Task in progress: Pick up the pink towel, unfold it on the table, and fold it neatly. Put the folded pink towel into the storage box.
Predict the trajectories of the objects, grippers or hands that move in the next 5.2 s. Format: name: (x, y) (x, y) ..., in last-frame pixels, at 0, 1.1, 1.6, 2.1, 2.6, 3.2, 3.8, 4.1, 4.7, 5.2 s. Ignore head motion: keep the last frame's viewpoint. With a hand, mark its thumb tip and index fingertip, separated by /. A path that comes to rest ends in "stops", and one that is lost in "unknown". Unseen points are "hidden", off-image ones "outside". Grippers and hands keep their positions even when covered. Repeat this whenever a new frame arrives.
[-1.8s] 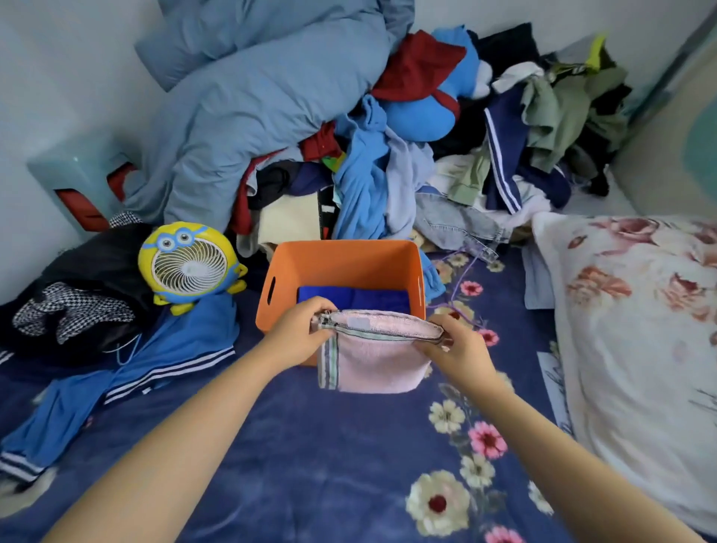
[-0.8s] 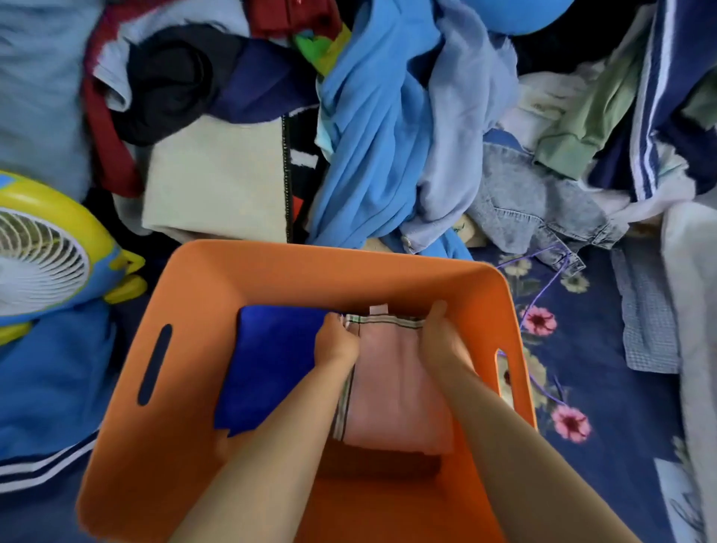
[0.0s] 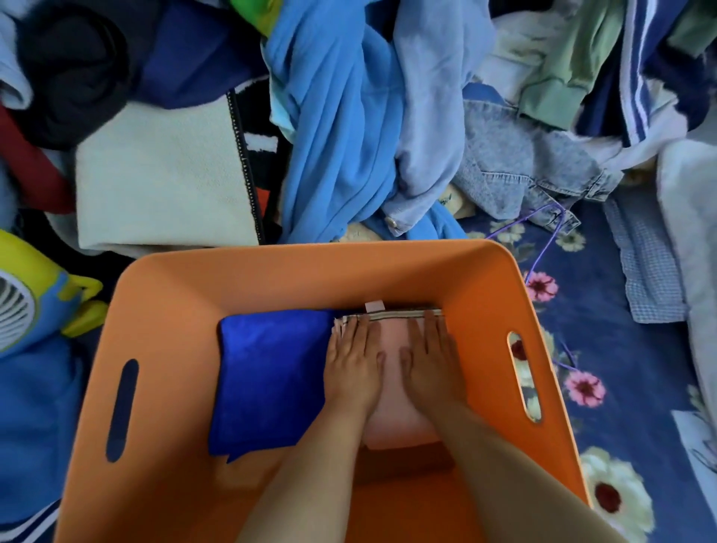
pink towel with striped edge: (391, 378) outside outside hidden hidden hidden hidden hidden hidden hidden

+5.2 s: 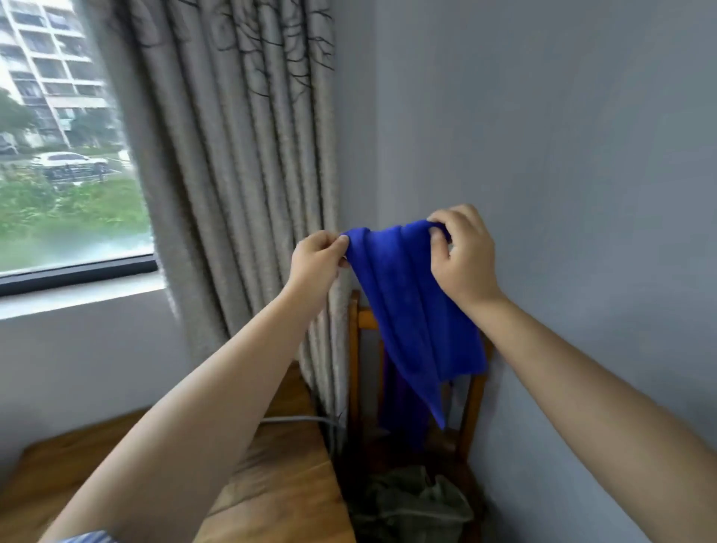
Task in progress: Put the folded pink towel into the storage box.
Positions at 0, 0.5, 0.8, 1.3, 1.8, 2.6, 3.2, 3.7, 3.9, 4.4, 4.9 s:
blue towel: (417, 313) outside (98, 525) (38, 446) outside outside outside outside outside outside (2, 486)
left hand: (341, 240)/(348, 250) (67, 439)/(56, 464) outside outside outside outside outside outside outside outside outside
right hand: (440, 229)/(429, 230) (230, 386)/(222, 383) (132, 392)/(127, 389) (58, 369)/(55, 374) outside outside outside outside outside outside (114, 383)/(116, 374)

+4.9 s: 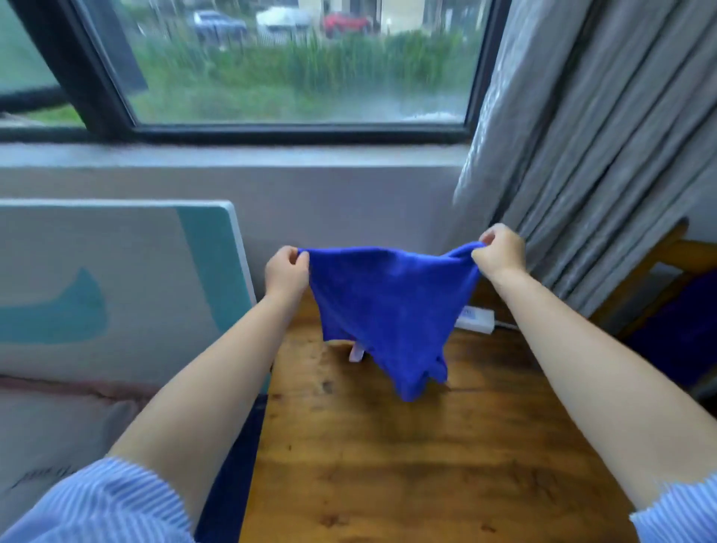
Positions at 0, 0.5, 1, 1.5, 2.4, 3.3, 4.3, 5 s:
blue towel: (389, 311) (379, 333) (387, 435) (389, 432) (388, 406) (390, 428) (391, 423) (388, 421)
left hand: (300, 254)/(309, 261) (282, 337)/(287, 349) (283, 509)/(288, 508) (329, 398)/(332, 405) (335, 332)/(336, 333) (321, 357)/(322, 361) (319, 396)/(319, 389) (321, 352)/(322, 353)
right hand: (487, 251)/(480, 243) (484, 342)/(482, 338) (495, 537)/(493, 533) (449, 400)/(447, 404) (430, 342)/(429, 345) (448, 364)/(446, 369) (467, 391)/(466, 384) (445, 362)/(447, 358)

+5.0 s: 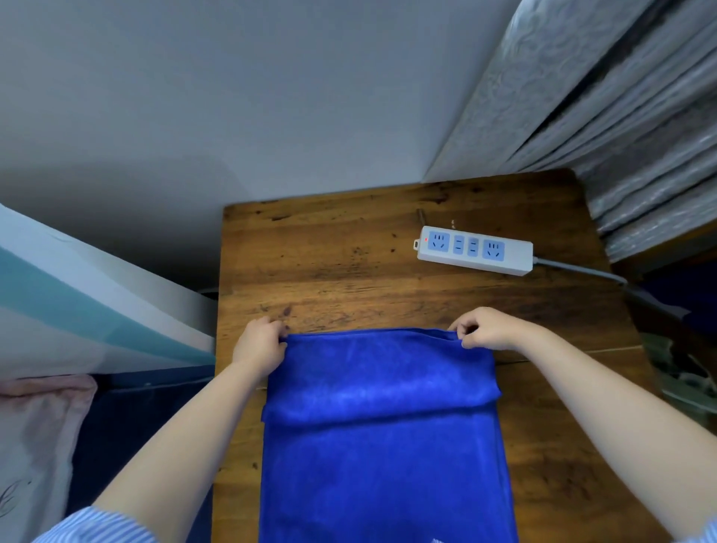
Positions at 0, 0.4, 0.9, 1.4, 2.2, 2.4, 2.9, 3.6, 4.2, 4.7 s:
blue towel: (384, 437) (383, 437) (383, 434) (383, 434) (445, 335) (525, 502) outside outside (351, 312) (376, 430)
left hand: (283, 336)/(285, 331) (283, 344)/(282, 344) (287, 343)/(284, 345) (265, 327)/(257, 336) unknown
right hand: (463, 344)/(468, 347) (472, 339)/(478, 341) (475, 336)/(477, 338) (493, 318)/(505, 326) unknown

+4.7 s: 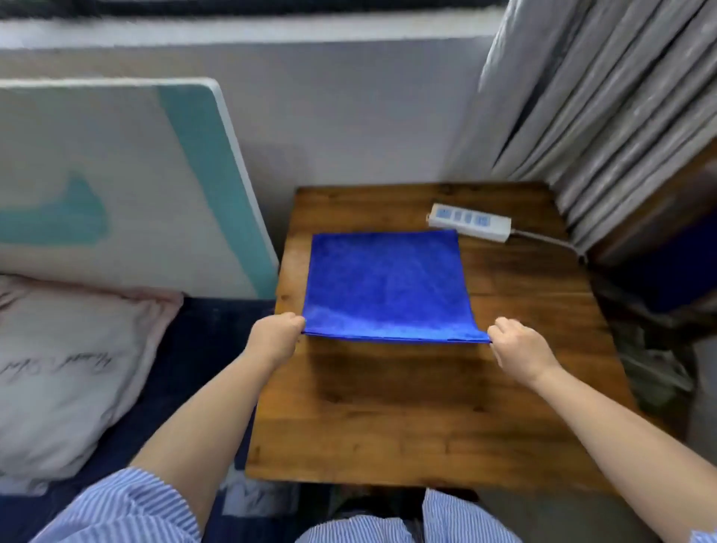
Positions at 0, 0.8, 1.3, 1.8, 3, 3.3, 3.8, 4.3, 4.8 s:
blue towel: (389, 287) (384, 374) (388, 349) (391, 336) (387, 338) stops
left hand: (283, 338)/(292, 332) (287, 445)/(286, 436) (303, 328)/(299, 327) (310, 290)/(311, 294) (345, 315)/(331, 302) (331, 332)/(317, 316) (347, 365)/(327, 344) (384, 344)/(369, 318) (403, 339)/(392, 312)
right hand: (510, 377)/(503, 358) (487, 460)/(493, 452) (481, 331)/(483, 327) (471, 295)/(468, 296) (427, 310)/(437, 300) (428, 332)/(441, 315) (420, 385)/(430, 374) (460, 367)/(483, 352) (462, 359)/(470, 360)

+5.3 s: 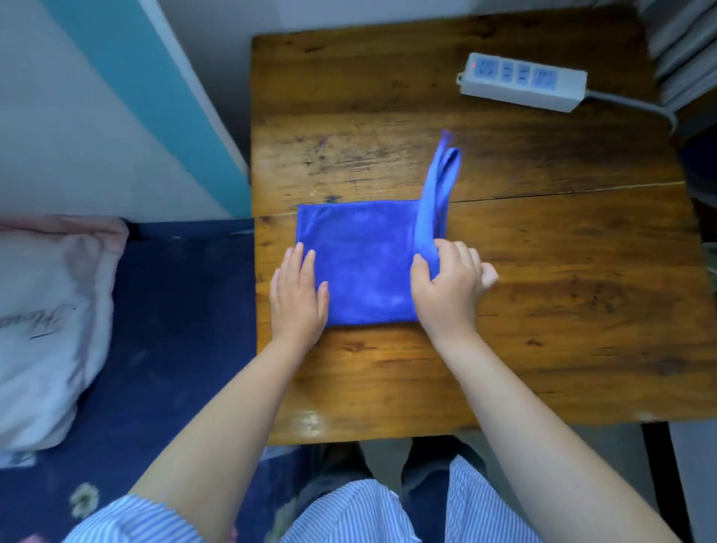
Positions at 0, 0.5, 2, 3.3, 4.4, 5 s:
blue towel: (387, 255) (344, 257) (350, 259) (329, 319) outside outside
left hand: (326, 282)/(310, 260) (254, 316)/(244, 294) (334, 293)/(321, 255) (291, 386)/(299, 364) outside outside
right hand: (420, 256)/(424, 254) (309, 339)/(323, 293) (380, 229)/(385, 198) (361, 320)/(350, 303) outside outside

